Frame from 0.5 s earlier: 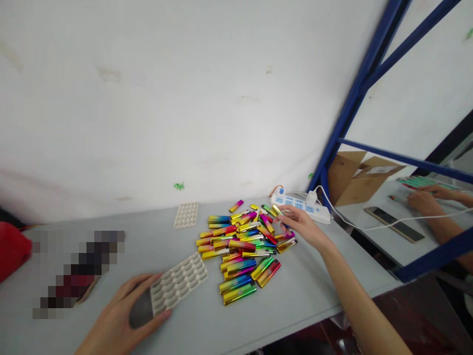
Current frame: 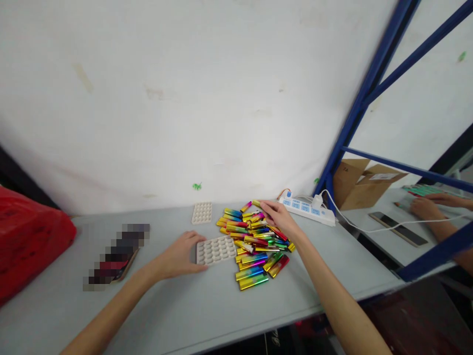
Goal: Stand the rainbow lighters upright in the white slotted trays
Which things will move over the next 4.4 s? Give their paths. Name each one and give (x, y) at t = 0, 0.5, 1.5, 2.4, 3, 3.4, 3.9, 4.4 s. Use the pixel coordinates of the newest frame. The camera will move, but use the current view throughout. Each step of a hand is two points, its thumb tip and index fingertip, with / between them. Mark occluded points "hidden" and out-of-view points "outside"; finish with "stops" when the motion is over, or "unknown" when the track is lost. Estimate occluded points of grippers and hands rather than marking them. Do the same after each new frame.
white slotted tray: (216, 250) (227, 243) stops
blue and gold lighter: (258, 204) (239, 213) (225, 216) (207, 236) stops
magenta and gold lighter: (246, 206) (246, 206) (246, 206) (246, 206) (249, 207) (252, 198) (247, 210) (241, 219)
left hand: (204, 267)/(207, 245) (216, 256)/(219, 235) (214, 262)/(213, 240) stops
right hand: (260, 205)/(254, 204) (239, 205)/(237, 213) (228, 214)/(228, 222) (210, 240)/(213, 227) (250, 208)/(247, 208) (248, 199)/(250, 190) (242, 203)/(243, 209) (233, 213)/(240, 226)

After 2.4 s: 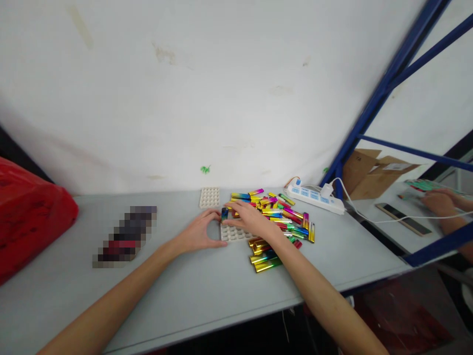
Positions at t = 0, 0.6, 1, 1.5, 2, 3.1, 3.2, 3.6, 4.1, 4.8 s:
magenta and gold lighter: (256, 192) (257, 194) (264, 183) (262, 194) (256, 203) (227, 219) stops
right hand: (222, 223)/(223, 211) (258, 194)/(255, 194) (260, 184)/(262, 176) (257, 186)/(256, 193) (247, 197)/(253, 210) (221, 224)/(230, 218) (221, 225)/(231, 222) (242, 199)/(241, 201) (244, 198)/(243, 199) (246, 193)/(243, 190)

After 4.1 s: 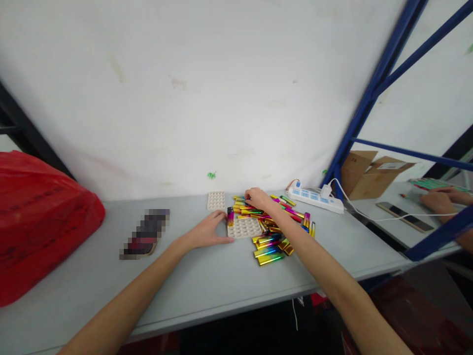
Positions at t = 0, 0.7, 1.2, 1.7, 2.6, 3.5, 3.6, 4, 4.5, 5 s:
blue and gold lighter: (245, 200) (247, 192) (256, 197) (250, 202) (236, 220) (231, 220) stops
blue and gold lighter: (241, 197) (241, 197) (241, 197) (241, 197) (241, 197) (241, 197) (241, 197) (240, 191) (252, 199) (252, 209)
right hand: (247, 200)/(246, 200) (249, 195)/(246, 192) (254, 191)/(252, 197) (244, 197)/(251, 211) (228, 218)/(235, 225) (248, 193)/(247, 197) (247, 194)/(246, 194) (245, 194)/(242, 191) (252, 191)/(249, 195) (240, 204)/(251, 215)

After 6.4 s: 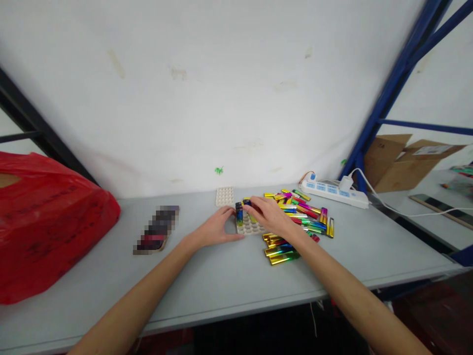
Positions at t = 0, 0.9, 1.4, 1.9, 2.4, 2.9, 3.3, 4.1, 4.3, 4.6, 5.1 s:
blue and gold lighter: (247, 208) (240, 221) (240, 221) (240, 221) (240, 221) (240, 221) (240, 221) (240, 221) (236, 219) stops
magenta and gold lighter: hidden hidden (288, 193) (279, 187) (263, 203) (255, 207) (244, 224) (240, 226) (236, 226) (234, 226) (232, 224)
right hand: (243, 207)/(250, 214) (253, 204)/(259, 213) (287, 197)/(286, 196) (281, 177)/(280, 178) (252, 198)/(262, 212) (246, 207)/(252, 215) (240, 225)/(245, 226) (259, 199)/(260, 203) (265, 199)/(264, 198) (263, 201)/(263, 199) (265, 184)/(263, 186)

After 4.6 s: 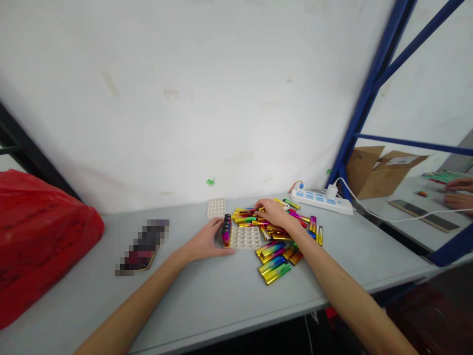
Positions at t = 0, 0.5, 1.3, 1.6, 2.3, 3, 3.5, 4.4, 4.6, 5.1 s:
red and gold lighter: (260, 210) (254, 204) (250, 210) (238, 218) (235, 221) stops
green and gold lighter: hidden hidden hidden hidden hidden hidden hidden (244, 213) (244, 213) (251, 204)
right hand: (255, 212)/(255, 209) (255, 195)/(253, 197) (240, 206)/(249, 217) (233, 215)/(239, 223) (232, 224)/(237, 224) (252, 214)/(249, 213) (248, 212)/(249, 211) (249, 219)/(249, 219) (248, 212)/(246, 211) (248, 194)/(246, 199)

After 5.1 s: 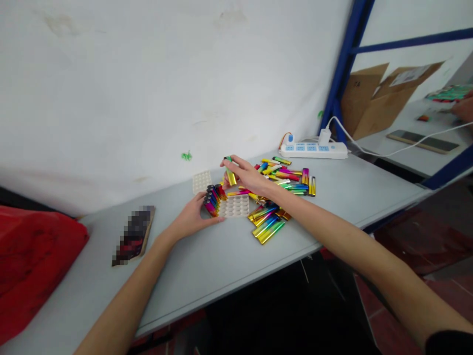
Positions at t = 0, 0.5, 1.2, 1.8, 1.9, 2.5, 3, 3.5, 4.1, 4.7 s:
green and gold lighter: (230, 172) (220, 176) (231, 183) (221, 192) (221, 193) stops
right hand: (222, 161)/(224, 167) (212, 174)/(216, 179) (221, 181)/(233, 190) (211, 191)/(222, 194) (211, 192)/(222, 195) (215, 197)/(216, 192) (217, 197)/(217, 192) (216, 198)/(212, 187) (249, 174)/(251, 169) (248, 176)/(249, 173)

